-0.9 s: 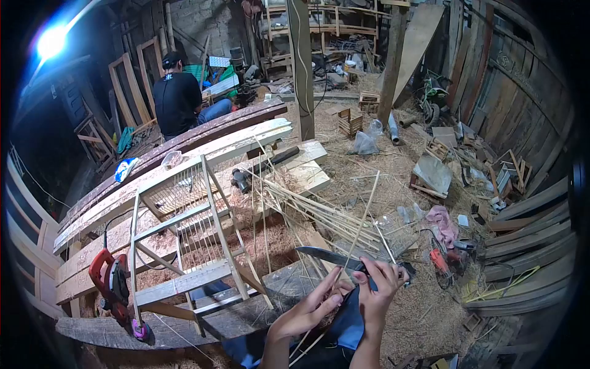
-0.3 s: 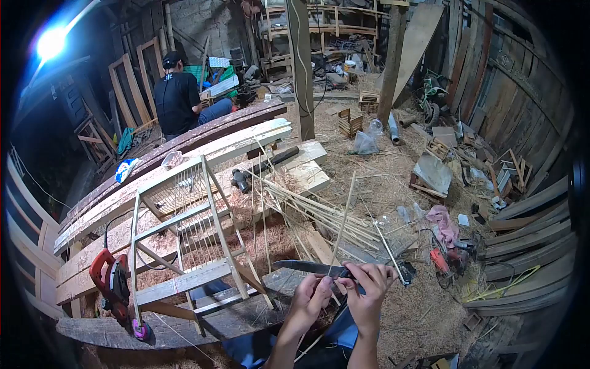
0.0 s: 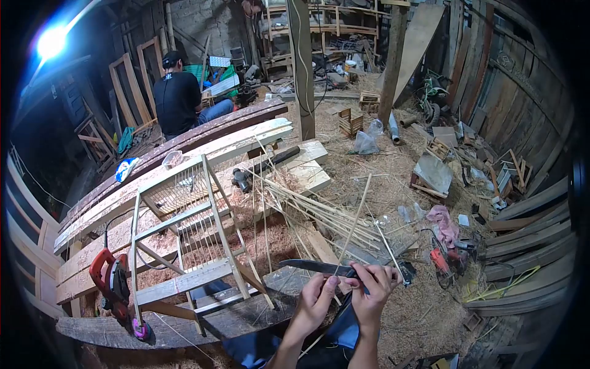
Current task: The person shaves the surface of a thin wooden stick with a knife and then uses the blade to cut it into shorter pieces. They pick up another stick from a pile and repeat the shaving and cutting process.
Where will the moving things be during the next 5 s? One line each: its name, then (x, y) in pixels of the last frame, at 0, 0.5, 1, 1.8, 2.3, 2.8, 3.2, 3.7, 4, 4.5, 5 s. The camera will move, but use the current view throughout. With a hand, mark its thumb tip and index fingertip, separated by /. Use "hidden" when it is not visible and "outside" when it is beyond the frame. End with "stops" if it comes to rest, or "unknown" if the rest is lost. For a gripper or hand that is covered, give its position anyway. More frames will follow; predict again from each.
knife with dark handle: (330, 269) (345, 258) (338, 258) (327, 268) (345, 261) (324, 269) (329, 268) (359, 256) (353, 257) (351, 259) (334, 266)
thin wooden stick: (336, 273) (336, 276) (332, 273) (325, 278) (335, 280) (319, 283) (323, 283) (337, 289) (332, 290) stops
left hand: (332, 276)/(337, 280) (334, 278)/(334, 276) (330, 281)/(330, 267) (326, 275)/(329, 281) (335, 281)/(339, 271) (321, 276)/(322, 283) (328, 276)/(328, 277) (342, 285)/(343, 283) (338, 281)/(341, 284) (336, 283)/(337, 283) (335, 281)/(335, 275)
right hand: (347, 274)/(352, 264) (346, 269)/(356, 258) (347, 267)/(354, 256) (338, 274)/(345, 262) (354, 269)/(361, 258) (335, 276)/(344, 264) (341, 273)/(348, 263) (365, 264)/(374, 255) (361, 267)/(370, 259) (358, 268)/(368, 259) (347, 272)/(353, 264)

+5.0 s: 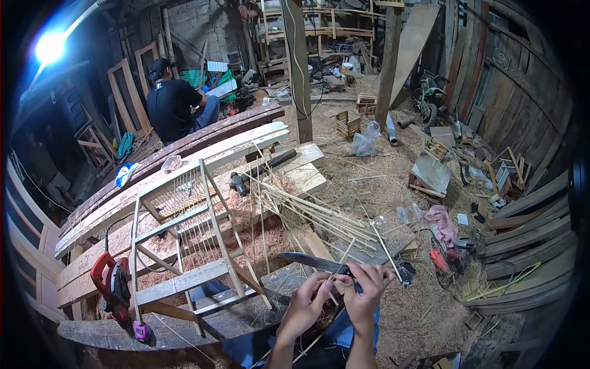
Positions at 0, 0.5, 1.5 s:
knife with dark handle: (328, 266) (351, 256) (323, 270)
right hand: (341, 272)/(348, 264) (358, 265)/(366, 258) (335, 275)/(345, 266)

